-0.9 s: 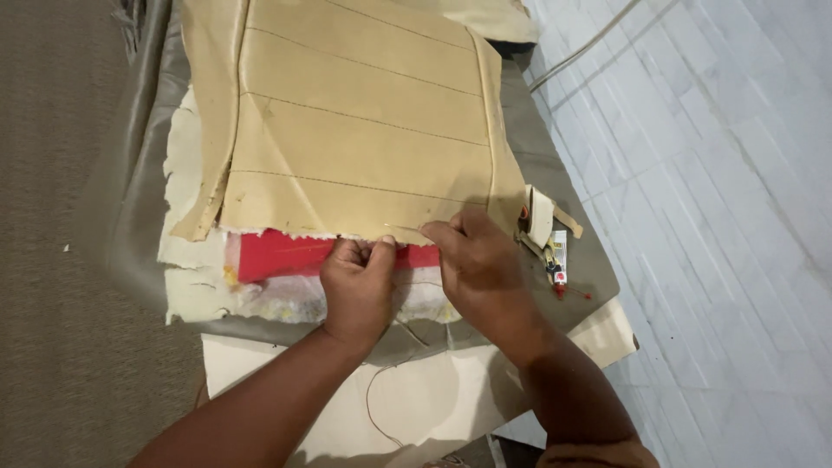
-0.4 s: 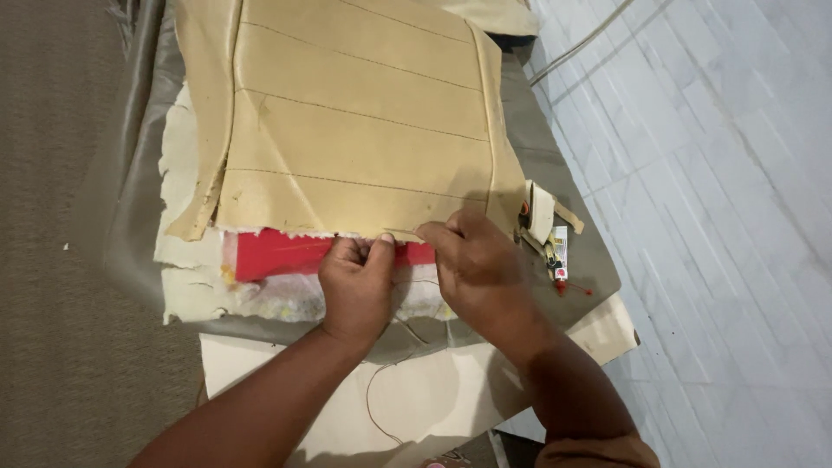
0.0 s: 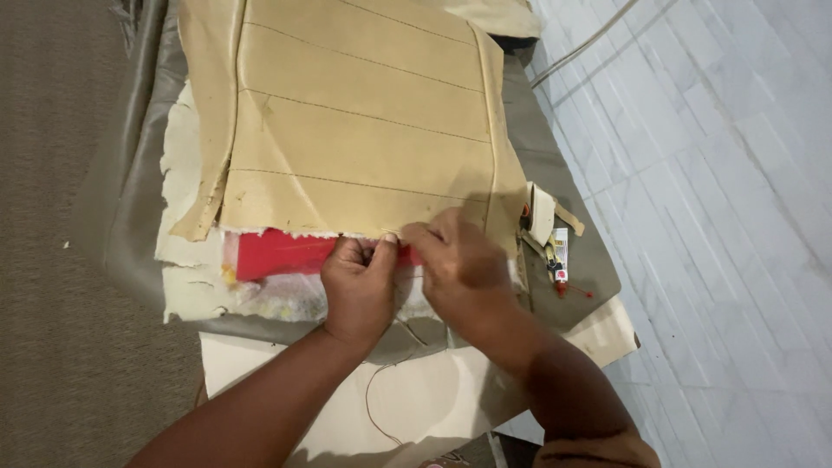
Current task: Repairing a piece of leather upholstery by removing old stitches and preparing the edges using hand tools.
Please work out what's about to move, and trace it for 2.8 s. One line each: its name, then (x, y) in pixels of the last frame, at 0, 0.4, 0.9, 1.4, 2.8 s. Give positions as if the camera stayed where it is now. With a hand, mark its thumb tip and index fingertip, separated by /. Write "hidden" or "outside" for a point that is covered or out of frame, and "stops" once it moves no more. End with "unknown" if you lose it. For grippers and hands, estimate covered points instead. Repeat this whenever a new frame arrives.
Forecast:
thin metal stitch-picking tool: (406, 241) (405, 232) (348, 217) (327, 217) (385, 231)
left hand: (386, 237)/(387, 252) (351, 226)/(369, 243) (357, 224)/(378, 245) (361, 221)/(372, 252) (364, 232)/(361, 251)
right hand: (426, 240)/(409, 244) (418, 236)/(412, 234) (383, 221)/(375, 227) (368, 219)/(360, 202) (365, 237)/(377, 235)

